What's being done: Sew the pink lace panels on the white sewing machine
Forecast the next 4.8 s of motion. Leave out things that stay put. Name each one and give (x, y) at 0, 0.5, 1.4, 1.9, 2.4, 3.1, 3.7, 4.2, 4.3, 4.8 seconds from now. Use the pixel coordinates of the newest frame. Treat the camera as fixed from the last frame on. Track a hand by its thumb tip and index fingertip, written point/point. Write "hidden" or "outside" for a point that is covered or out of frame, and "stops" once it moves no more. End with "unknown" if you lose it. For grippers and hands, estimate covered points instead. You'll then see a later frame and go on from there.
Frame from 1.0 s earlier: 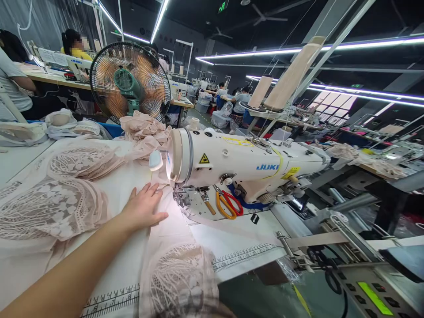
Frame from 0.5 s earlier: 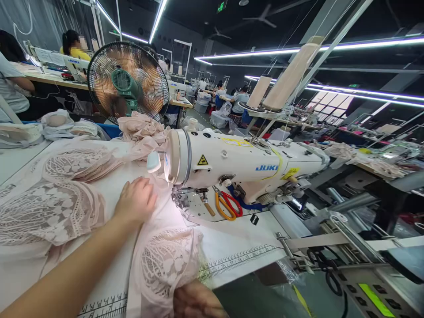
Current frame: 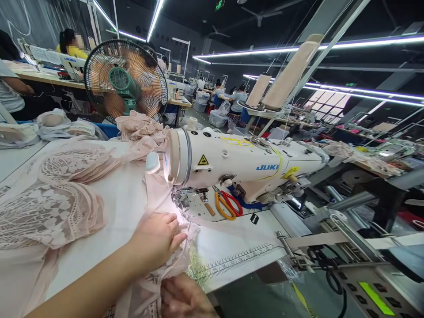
pink lace bra panel: (158, 269) (150, 264) (147, 255) (150, 255) (147, 257) (151, 247) (154, 242) (151, 238) (150, 237) (144, 238)
left hand: (180, 233)/(178, 226) (180, 229)/(175, 222) (173, 226)/(170, 209) (154, 237)/(170, 217) (162, 231)/(165, 239) (163, 220)/(158, 231) (165, 222)/(168, 224) (158, 211)/(170, 208) (156, 209)/(169, 205) (166, 212)/(171, 214)
right hand: (167, 316)/(157, 290) (158, 283)/(148, 259) (154, 263)/(140, 251) (193, 220)/(183, 217) (187, 237)/(185, 245) (182, 240)/(173, 227) (176, 234)/(172, 221) (176, 233)/(173, 220) (176, 233)/(172, 220) (178, 256)/(173, 240)

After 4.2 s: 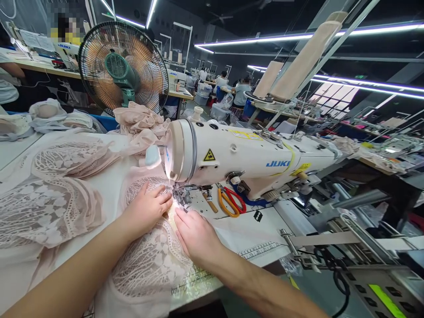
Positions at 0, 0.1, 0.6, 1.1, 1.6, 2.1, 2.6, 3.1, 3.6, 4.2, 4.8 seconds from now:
pink lace bra panel: (151, 235) (151, 234) (144, 236) (147, 231) (154, 229) (153, 229) (156, 227) (157, 225) (158, 222) stops
left hand: (159, 207)/(171, 204) (157, 205)/(170, 201) (167, 209)/(172, 211) (166, 202)/(160, 206) (156, 216)/(158, 208) (162, 225)/(163, 235) (166, 231)/(166, 212) (177, 220)/(170, 204) (177, 222)/(170, 218) (175, 218)/(171, 213) (174, 216)/(171, 207)
right hand: (178, 230)/(174, 216) (178, 230)/(173, 217) (179, 254)/(175, 238) (174, 254)/(170, 227) (181, 243)/(175, 253) (183, 247)/(172, 234) (188, 250)/(174, 240) (190, 237)/(176, 227) (184, 237)/(178, 218) (184, 228)/(176, 213) (183, 226)/(178, 207)

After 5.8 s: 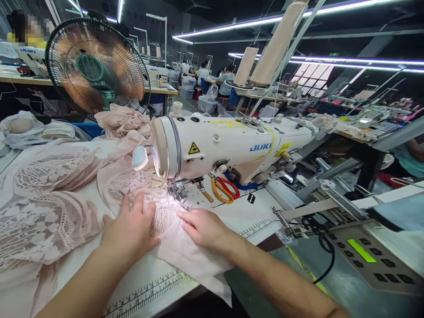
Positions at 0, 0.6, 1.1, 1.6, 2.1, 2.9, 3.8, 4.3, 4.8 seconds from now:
pink lace bra panel: (151, 208) (150, 202) (147, 198) (150, 195) (152, 195) (153, 196) (149, 186) (143, 183) (135, 177)
left hand: (153, 234)/(154, 205) (138, 211)/(143, 192) (148, 223)/(142, 216) (140, 204)/(140, 196) (137, 193)/(137, 190) (143, 200)/(131, 199) (171, 213)/(171, 206) (169, 236)/(175, 225) (168, 220)/(173, 218)
right hand: (185, 224)/(178, 219) (179, 219)/(173, 210) (177, 217)/(170, 204) (176, 220)/(171, 202) (176, 219)/(173, 209) (178, 223)/(179, 219) (190, 239)/(187, 229) (199, 252)/(195, 246) (193, 244)/(188, 234)

